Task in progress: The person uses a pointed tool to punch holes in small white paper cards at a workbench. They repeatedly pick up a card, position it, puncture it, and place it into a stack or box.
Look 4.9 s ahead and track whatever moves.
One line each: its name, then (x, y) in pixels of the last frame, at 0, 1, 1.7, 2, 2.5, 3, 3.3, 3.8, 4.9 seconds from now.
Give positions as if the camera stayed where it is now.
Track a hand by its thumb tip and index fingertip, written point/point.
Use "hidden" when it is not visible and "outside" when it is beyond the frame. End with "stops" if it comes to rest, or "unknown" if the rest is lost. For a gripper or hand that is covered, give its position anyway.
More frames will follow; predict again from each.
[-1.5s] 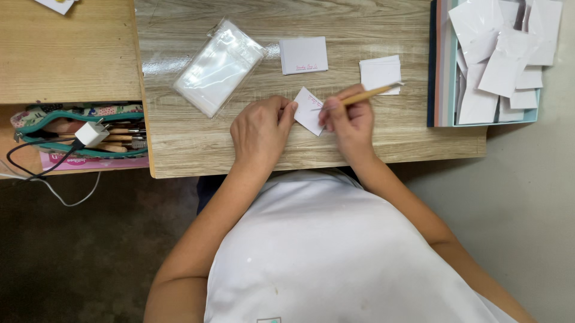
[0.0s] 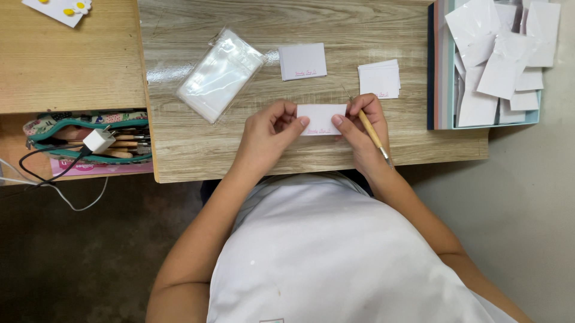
wooden-handled needle tool: (369, 130) (404, 133) (426, 106) (425, 107) (409, 104) (398, 110) (375, 108) (339, 86) (333, 78)
small white card with pink lettering: (321, 119) (357, 123) (375, 82) (375, 84) (376, 82) (371, 79) (383, 78) stops
left hand: (305, 120)/(300, 119) (346, 133)/(352, 100) (370, 101)/(371, 63) (371, 97)/(377, 60) (368, 97)/(376, 62) (362, 105)/(371, 67) (324, 97)/(328, 55) (302, 87)/(299, 41) (300, 79)/(300, 37)
right hand: (336, 114)/(354, 112) (374, 117)/(395, 112) (414, 89)/(425, 76) (412, 92)/(425, 78) (388, 94)/(409, 72) (380, 95)/(393, 75) (362, 78)/(359, 66) (319, 81)/(316, 52) (313, 75)/(309, 46)

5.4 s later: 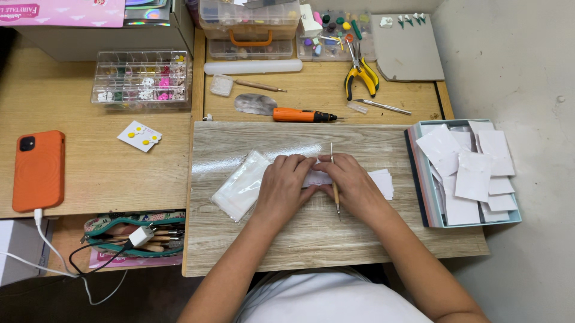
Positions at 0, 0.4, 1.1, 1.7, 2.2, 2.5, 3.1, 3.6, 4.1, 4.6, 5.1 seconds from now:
wooden-handled needle tool: (336, 189) (338, 188) (337, 189) (336, 189) (334, 189) (332, 190) (333, 189) (336, 188) (337, 188) (346, 187) (346, 200)
small white card with pink lettering: (316, 174) (316, 171) (315, 170) (316, 171) (317, 171) (313, 171) (315, 171) (317, 171) (320, 170) (328, 170) (330, 181)
left hand: (314, 188)/(314, 160) (310, 189)/(308, 156) (305, 188)/(304, 156) (312, 187)/(304, 158) (311, 188)/(306, 155) (305, 176)/(305, 150) (307, 174)/(307, 158) (308, 174)/(307, 160) (301, 166)/(305, 159) (299, 166)/(300, 162) (298, 168)/(297, 159)
right hand: (319, 187)/(317, 169) (322, 184)/(320, 169) (318, 184)/(319, 175) (316, 184)/(316, 174) (314, 185)/(314, 176) (313, 185)/(313, 176) (314, 184)/(315, 172) (317, 184)/(318, 173) (317, 185)/(319, 174) (326, 182)/(328, 171) (326, 193)/(328, 182)

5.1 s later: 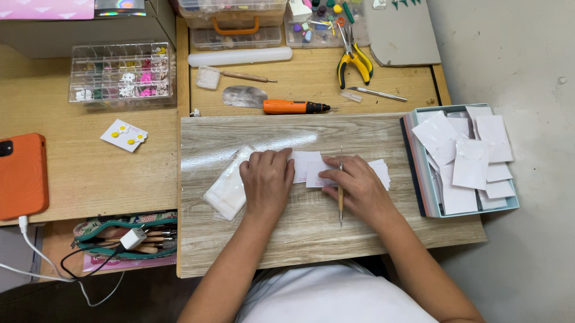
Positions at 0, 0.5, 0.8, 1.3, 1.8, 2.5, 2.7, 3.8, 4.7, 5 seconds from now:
wooden-handled needle tool: (341, 192) (335, 223) (341, 239) (349, 219) (348, 199) (343, 201) (342, 201) (320, 206) (319, 206) (332, 197)
small white card with pink lettering: (323, 174) (316, 205) (318, 220) stops
left hand: (290, 161)/(289, 152) (301, 200)/(296, 196) (301, 214)/(299, 215) (302, 214)/(301, 213) (302, 215)/(300, 214) (302, 212)/(300, 216) (302, 213)/(299, 216) (304, 234)/(303, 215) stops
right hand: (320, 186)/(321, 175) (315, 218)/(316, 207) (315, 236)/(317, 220) (329, 206)/(318, 198) (323, 205)/(318, 204) (321, 206)/(316, 218) (320, 207)/(315, 219) (306, 212)/(311, 219) (305, 215)/(309, 219) (312, 208)/(315, 221)

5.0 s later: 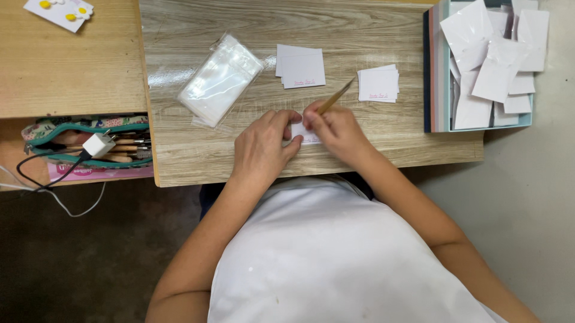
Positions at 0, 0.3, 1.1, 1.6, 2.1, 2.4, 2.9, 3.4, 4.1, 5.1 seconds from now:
wooden-handled needle tool: (331, 101) (369, 100) (358, 102) (345, 115) (336, 101) (334, 111) (400, 91) (375, 119) (365, 129) (357, 98)
left hand: (298, 141)/(296, 121) (298, 141)/(295, 122) (298, 143)/(295, 121) (302, 143)/(296, 120) (302, 143)/(295, 121) (302, 143)/(295, 121) (302, 143)/(289, 112) (303, 143)/(289, 112) (303, 141)/(289, 115) (295, 122)/(293, 121)
right hand: (306, 114)/(308, 130) (350, 101)/(335, 114) (333, 109)/(326, 123) (325, 117)/(326, 128) (320, 112)/(323, 123) (318, 117)/(322, 125) (385, 90)/(357, 98) (351, 115)/(333, 117) (340, 127)/(326, 131) (335, 98)/(318, 102)

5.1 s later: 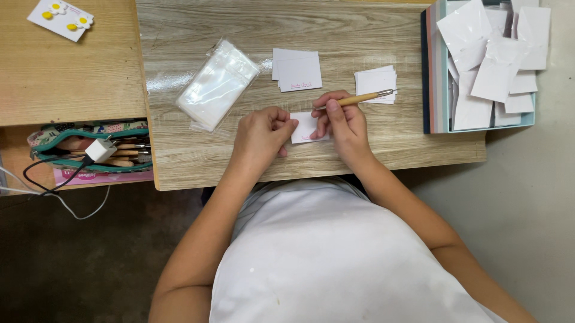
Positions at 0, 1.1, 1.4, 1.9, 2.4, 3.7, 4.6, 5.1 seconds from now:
wooden-handled needle tool: (354, 100) (339, 97) (338, 97) (337, 100) (339, 100) (357, 97) (350, 93) (339, 100)
small white card with pink lettering: (309, 127) (307, 128) (307, 128) (307, 128) (307, 128) (308, 114) (311, 124) (310, 124)
left hand: (292, 124)/(291, 123) (291, 119)/(291, 127) (291, 120)/(291, 126) (292, 121)/(291, 126) (292, 121)/(290, 128) (305, 140)/(297, 121) (293, 120)/(290, 121) (292, 120)/(291, 122)
right hand: (331, 100)/(316, 103) (317, 105)/(308, 117) (315, 107)/(307, 118) (311, 109)/(305, 119) (317, 106)/(308, 118) (331, 107)/(325, 123) (331, 97)/(317, 112) (316, 106)/(308, 119)

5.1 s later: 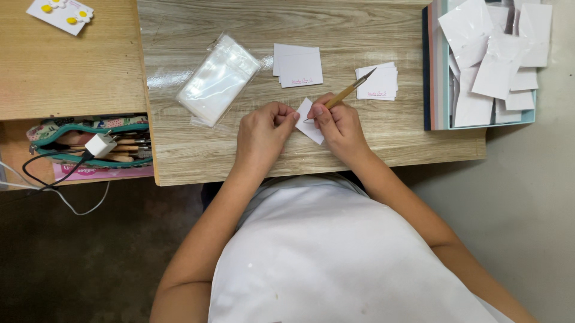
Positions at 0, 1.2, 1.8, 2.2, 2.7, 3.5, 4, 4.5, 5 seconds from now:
wooden-handled needle tool: (340, 97) (333, 108) (329, 109) (365, 112) (354, 127) (370, 134) (406, 129) (425, 112) (414, 109)
small white card with pink lettering: (311, 121) (311, 121) (311, 122) (313, 124) (307, 126) (327, 132) (361, 113) (386, 78) (388, 76)
left hand: (293, 117)/(292, 119) (294, 116)/(293, 118) (292, 116)/(292, 119) (294, 117)/(293, 118) (298, 115)/(299, 117) (324, 136)/(311, 103) (353, 126)/(354, 94) (370, 99)/(371, 62) (375, 98)/(380, 52)
right hand: (317, 103)/(309, 116) (308, 111)/(305, 121) (305, 113)/(304, 120) (337, 99)/(327, 101) (316, 119)/(318, 106) (339, 115)/(340, 120) (385, 101)/(384, 105) (416, 95)/(437, 66) (401, 90)/(436, 54)

